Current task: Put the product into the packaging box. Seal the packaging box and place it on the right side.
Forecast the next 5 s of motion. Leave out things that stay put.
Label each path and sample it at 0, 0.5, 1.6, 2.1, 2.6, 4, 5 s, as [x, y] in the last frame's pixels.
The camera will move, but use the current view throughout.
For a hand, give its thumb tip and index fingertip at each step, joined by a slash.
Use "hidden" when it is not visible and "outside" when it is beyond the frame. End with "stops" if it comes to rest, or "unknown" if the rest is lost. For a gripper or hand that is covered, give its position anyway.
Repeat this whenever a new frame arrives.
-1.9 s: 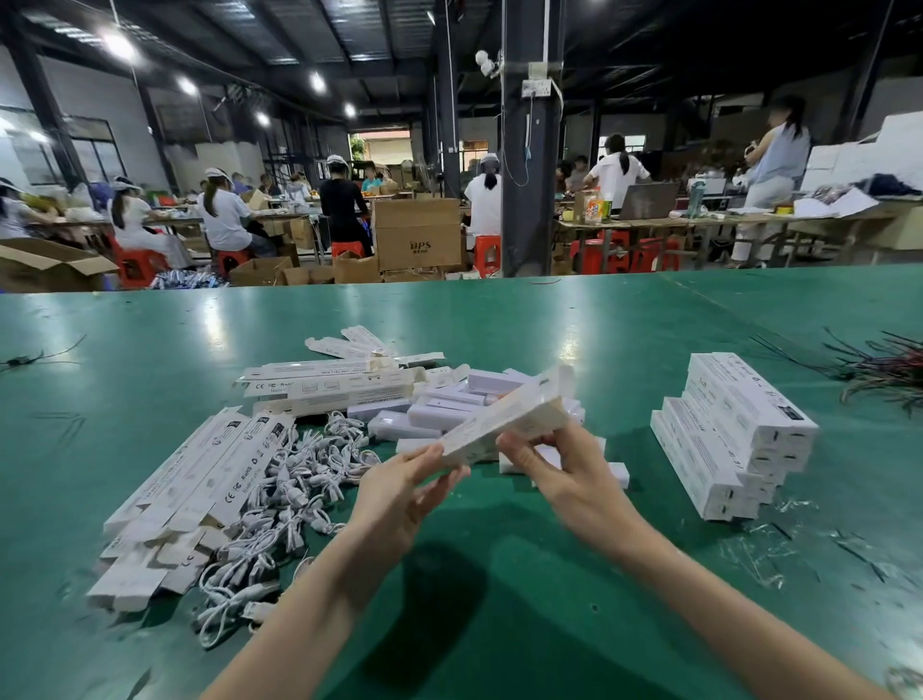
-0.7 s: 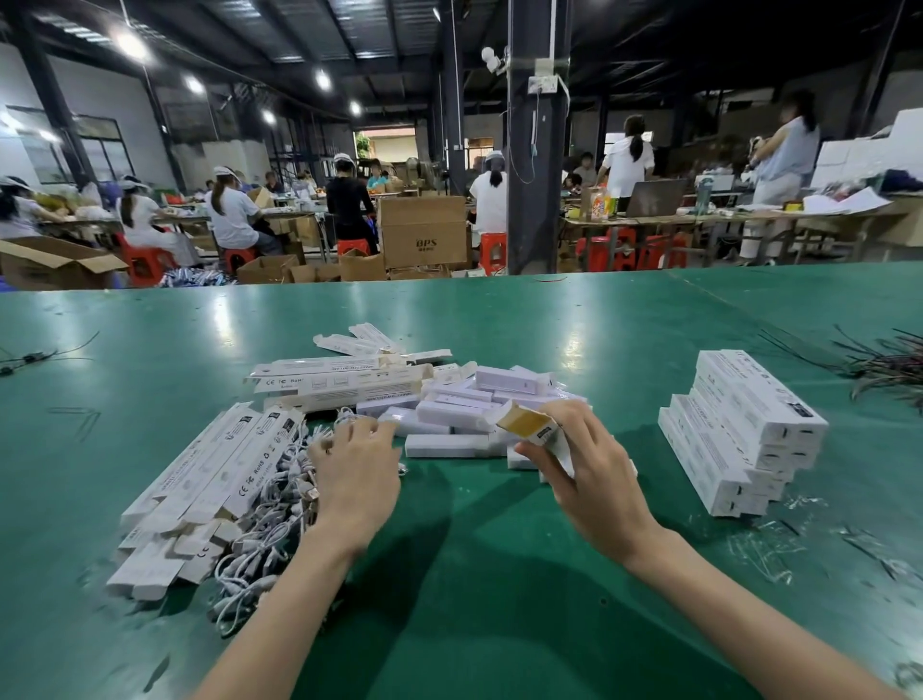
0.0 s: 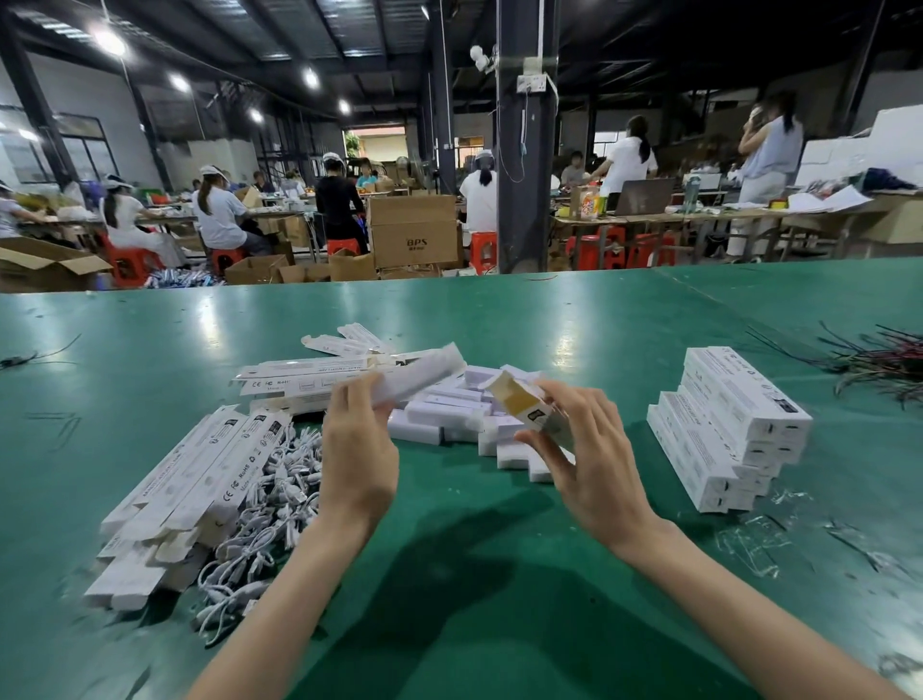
long white packaging box: [539, 413] [545, 412] [570, 441] [546, 455] [536, 461] [533, 440] [536, 432]
wrapped white light bar: [411, 377] [458, 388] [464, 413] [468, 420] hidden hidden hidden
coiled white USB cable: hidden hidden hidden hidden hidden [347, 461] [418, 426]
left hand: [377, 400]/[378, 376] [418, 400]/[418, 374] [435, 411]/[424, 377] [462, 417]/[437, 407] [513, 472]/[512, 466] [356, 468]/[356, 454] [416, 411]/[423, 416]
right hand: [521, 427]/[540, 378] [531, 431]/[521, 383] [528, 457]/[512, 410] [512, 465]/[507, 411] [509, 474]/[486, 432] [516, 462]/[524, 409] [510, 448]/[532, 400]

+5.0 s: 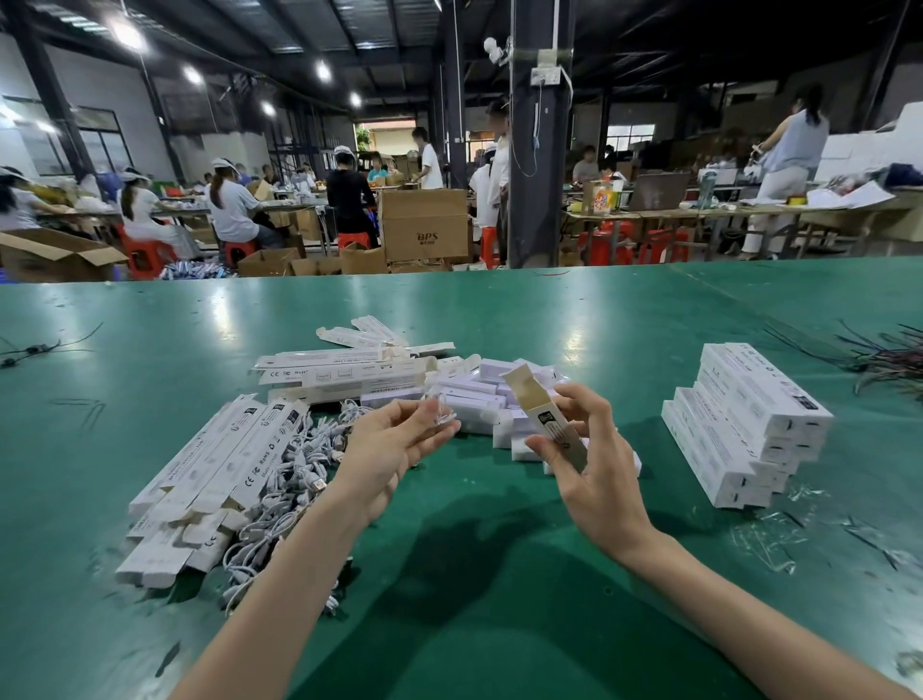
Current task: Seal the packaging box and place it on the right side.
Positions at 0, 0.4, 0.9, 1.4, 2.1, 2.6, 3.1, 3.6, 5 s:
long white packaging box: [554, 424] [546, 427] [534, 431] [538, 430] [546, 438] [544, 473] [544, 481] [541, 465] [544, 469]
coiled white USB cable: [437, 417] [448, 397] [475, 391] [489, 405] hidden hidden hidden hidden hidden
left hand: [435, 402]/[442, 407] [452, 388]/[453, 379] [478, 393]/[486, 378] [491, 411]/[491, 394] [530, 437]/[533, 432] [514, 412]/[521, 386] [495, 392]/[496, 377] [525, 382]/[542, 360] [558, 380]/[553, 382]
right hand: [527, 440]/[551, 393] [524, 442]/[546, 390] [521, 454]/[510, 388] [516, 452]/[529, 385] [523, 450]/[527, 391] [511, 448]/[521, 392] [502, 459]/[516, 405] [509, 431]/[549, 379] [515, 436]/[555, 371]

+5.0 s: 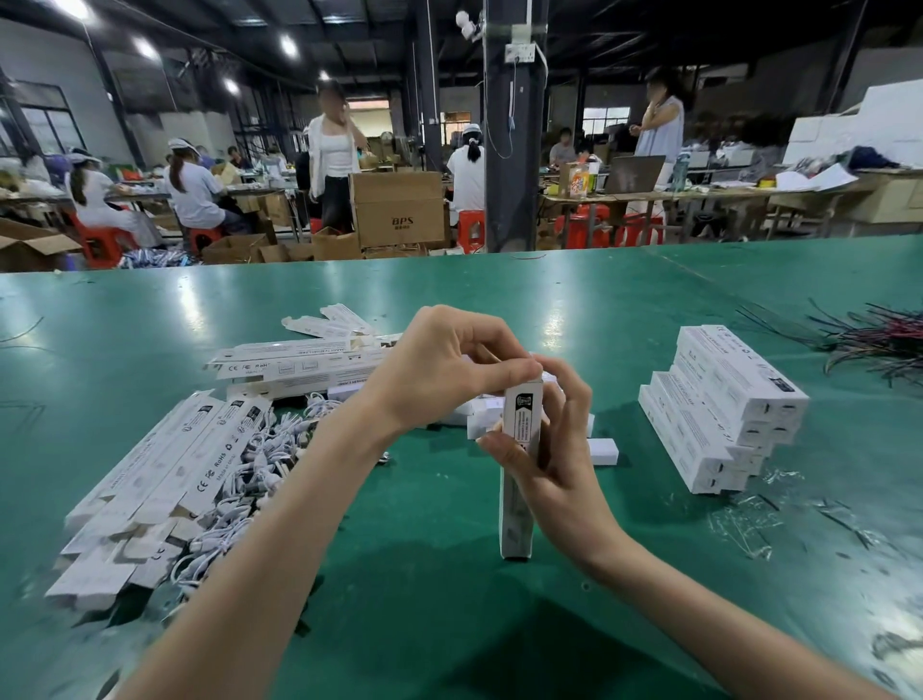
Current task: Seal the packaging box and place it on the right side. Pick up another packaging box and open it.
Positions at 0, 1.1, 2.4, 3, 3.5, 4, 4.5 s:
long white packaging box: [519, 465] [573, 366] [703, 396] stops
long white packaging box: hidden [208, 461] [208, 461] [203, 455] [206, 410] [190, 353] [543, 471]
flattened white box: hidden hidden hidden hidden [322, 335] [332, 375] [332, 375]
left hand: [533, 368]/[529, 370] [513, 493]/[497, 418] [210, 466]/[201, 447] [216, 468]/[170, 450] [230, 409]/[183, 384] [205, 376]/[140, 347] [526, 525]/[536, 505]
right hand: [489, 429]/[530, 357] [560, 391]/[578, 338] [604, 510]/[560, 470] [601, 500]/[551, 475] [577, 468]/[539, 472] [567, 468]/[533, 472] [533, 457]/[514, 453]

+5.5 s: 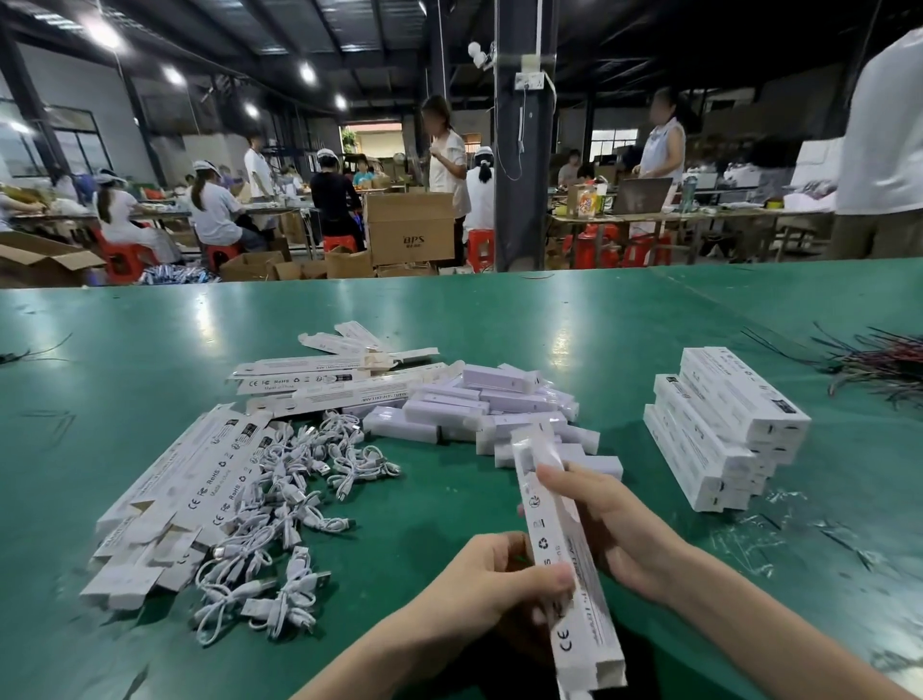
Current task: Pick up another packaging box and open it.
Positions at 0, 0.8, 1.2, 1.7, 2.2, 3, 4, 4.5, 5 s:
long white packaging box: [565, 560] [546, 572] [565, 584] [610, 603] [623, 588] [627, 590] [539, 468] [533, 479] [524, 488]
left hand: [576, 579]/[570, 569] [525, 493]/[506, 458] [502, 476]/[510, 471] [504, 490]/[474, 467] [511, 478]/[515, 482] [508, 500]/[515, 506] [498, 506]/[502, 515] unknown
right hand: [527, 483]/[520, 490] [517, 488]/[484, 477] [513, 496]/[513, 449] [522, 502]/[508, 492] [525, 497]/[516, 474] [528, 505]/[520, 474] [524, 490]/[521, 469] [524, 503]/[511, 456] [518, 508]/[506, 467]

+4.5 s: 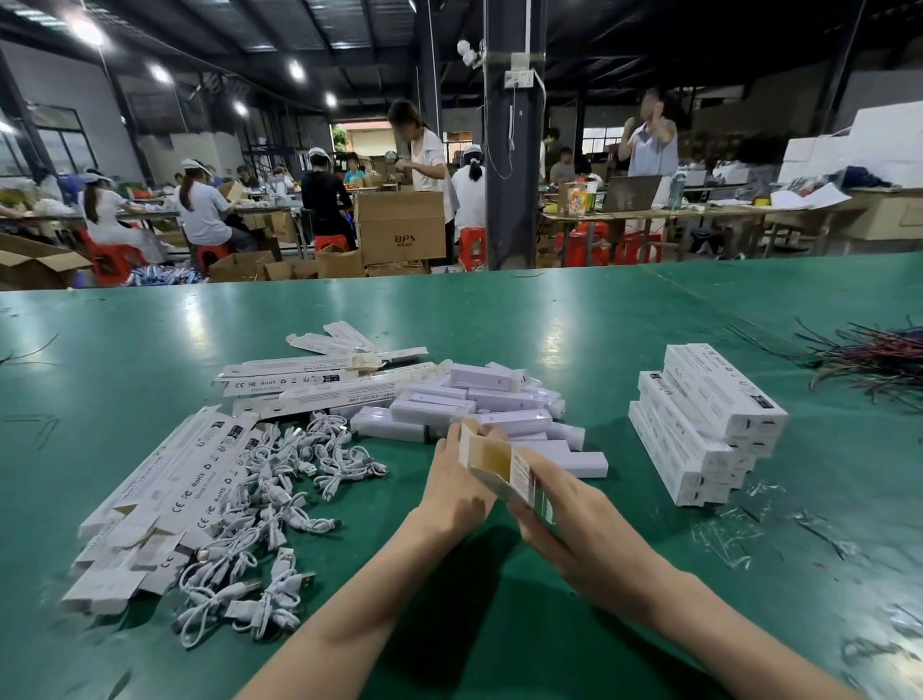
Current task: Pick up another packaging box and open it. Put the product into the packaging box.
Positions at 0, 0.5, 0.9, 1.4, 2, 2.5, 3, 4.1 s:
long white packaging box: [516, 476] [507, 485] [516, 455] [552, 447] [561, 472] [568, 472] [537, 468] [525, 449]
wrapped white light bar: [534, 450] [522, 454] [393, 354] [423, 400] [431, 426] [442, 430] [458, 427] hidden
right hand: [508, 500]/[494, 454] [501, 505]/[489, 465] [529, 491]/[522, 433] [560, 476]/[543, 412] [559, 488]/[523, 439] [564, 485]/[526, 433] [550, 493]/[518, 437] [555, 492]/[527, 434]

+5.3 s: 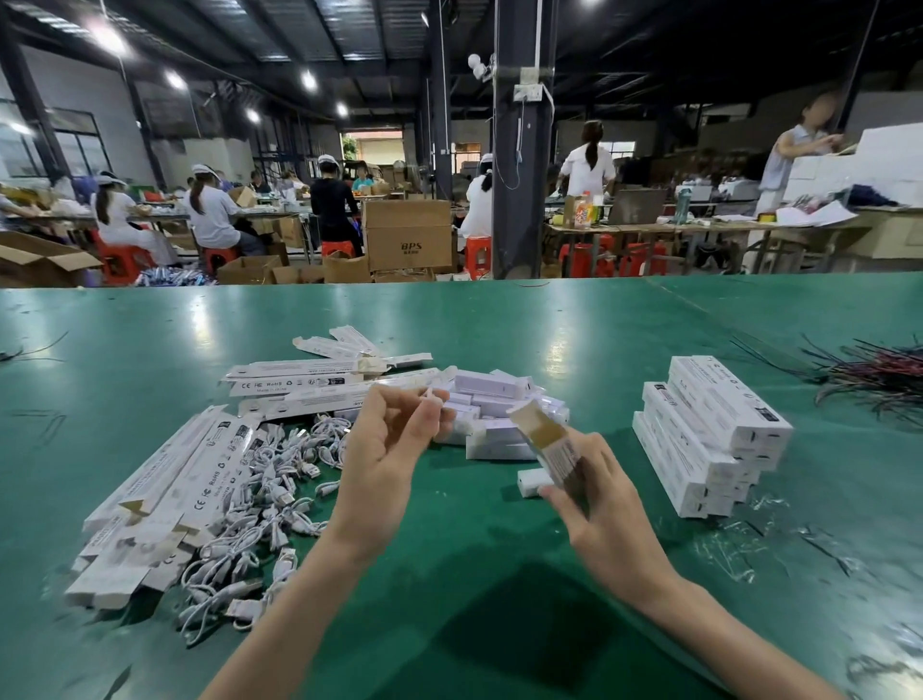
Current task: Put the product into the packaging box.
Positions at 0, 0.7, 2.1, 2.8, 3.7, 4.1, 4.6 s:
long white packaging box: [557, 453] [557, 468] [549, 484] [552, 477] [560, 490] [554, 497] [552, 484]
coiled white USB cable: [430, 404] [546, 491] hidden hidden hidden hidden hidden
left hand: [432, 409]/[431, 407] [550, 489]/[550, 472] [514, 487]/[526, 458] [541, 504]/[533, 446] [526, 466]/[523, 464] [515, 463]/[518, 448] [508, 453]/[525, 445]
right hand: [541, 486]/[537, 446] [542, 487]/[546, 451] [525, 506]/[532, 471] [532, 501]/[528, 460] [523, 496]/[521, 445] [516, 508]/[515, 448] [522, 506]/[522, 445]

